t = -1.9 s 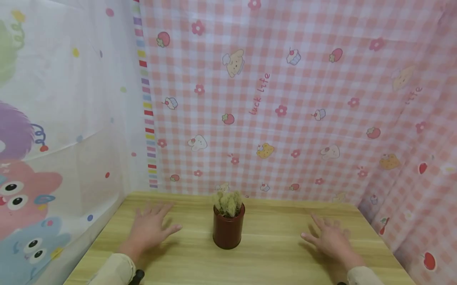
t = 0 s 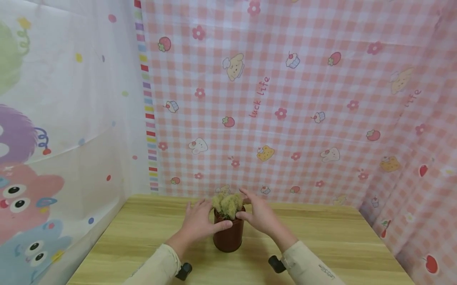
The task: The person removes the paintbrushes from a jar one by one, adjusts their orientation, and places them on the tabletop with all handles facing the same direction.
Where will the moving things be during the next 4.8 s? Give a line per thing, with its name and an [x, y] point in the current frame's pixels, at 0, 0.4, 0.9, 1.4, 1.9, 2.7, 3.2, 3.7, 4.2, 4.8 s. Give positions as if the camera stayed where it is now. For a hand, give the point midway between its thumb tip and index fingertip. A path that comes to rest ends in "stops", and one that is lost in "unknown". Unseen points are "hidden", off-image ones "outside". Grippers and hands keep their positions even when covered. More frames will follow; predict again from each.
yellow-handled paintbrush: hidden hidden [232, 204] [231, 199] [241, 189] [265, 198] [271, 209] [266, 222] [261, 235] [253, 243]
right hand: [236, 197] [235, 196] [236, 193] [234, 183] [244, 170] [273, 176] [277, 188] [271, 199] [263, 209] [254, 216]

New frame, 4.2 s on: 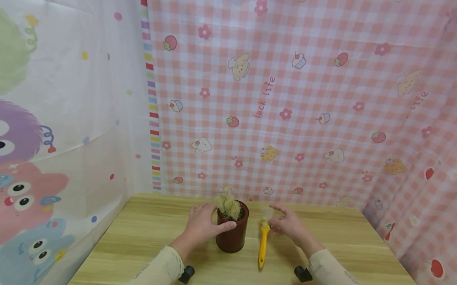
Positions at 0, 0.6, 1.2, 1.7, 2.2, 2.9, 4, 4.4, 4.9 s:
yellow-handled paintbrush: [264, 236] [256, 244] [252, 244] stops
yellow-handled paintbrush: hidden hidden hidden hidden hidden hidden [236, 204] [238, 204] [248, 190]
right hand: [266, 210] [257, 217] [253, 221] [254, 222] [253, 221] [237, 200] [231, 197] [234, 194] [252, 169]

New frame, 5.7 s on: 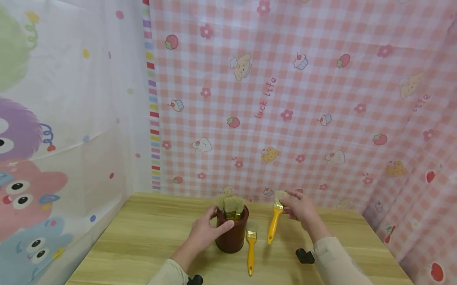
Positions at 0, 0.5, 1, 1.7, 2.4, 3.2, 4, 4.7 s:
yellow-handled paintbrush: [276, 215] [271, 241] [265, 250] stops
right hand: [279, 192] [270, 214] [264, 221] [264, 225] [266, 222] [248, 193] [233, 200] [242, 181]

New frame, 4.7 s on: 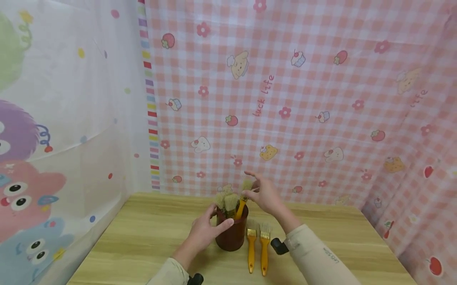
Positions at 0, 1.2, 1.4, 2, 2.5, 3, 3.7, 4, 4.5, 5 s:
narrow yellow-handled paintbrush: [243, 201] [260, 192] [267, 190] [288, 196] [299, 212] [298, 225] [289, 235] [288, 238] [285, 242] [282, 249]
right hand: [241, 179] [268, 165] [275, 166] [293, 173] [302, 189] [299, 202] [287, 208] [285, 210] [281, 214] [277, 220]

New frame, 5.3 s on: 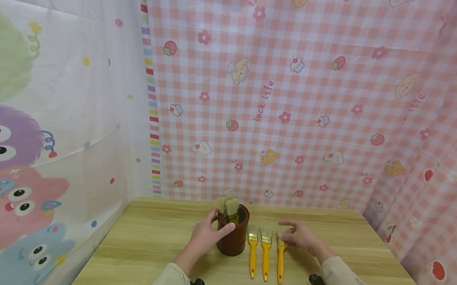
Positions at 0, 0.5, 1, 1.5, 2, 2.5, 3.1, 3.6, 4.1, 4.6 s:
right hand: [275, 226] [272, 228] [274, 231] [274, 231] [275, 229] [276, 218] [239, 196] [231, 200] [229, 203] [234, 196]

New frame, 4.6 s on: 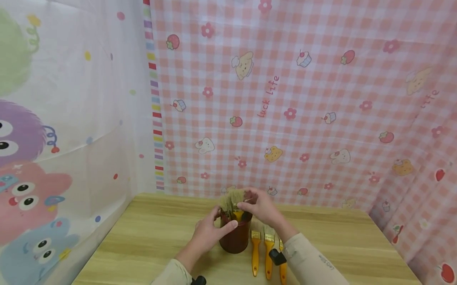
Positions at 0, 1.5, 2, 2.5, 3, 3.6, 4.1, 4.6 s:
yellow-handled paintbrush: [238, 211] [311, 239] [302, 256] [302, 257] [303, 259] [303, 259] [305, 269] [305, 269]
right hand: [237, 194] [306, 211] [294, 228] [292, 230] [290, 230] [290, 230] [291, 222] [246, 189]

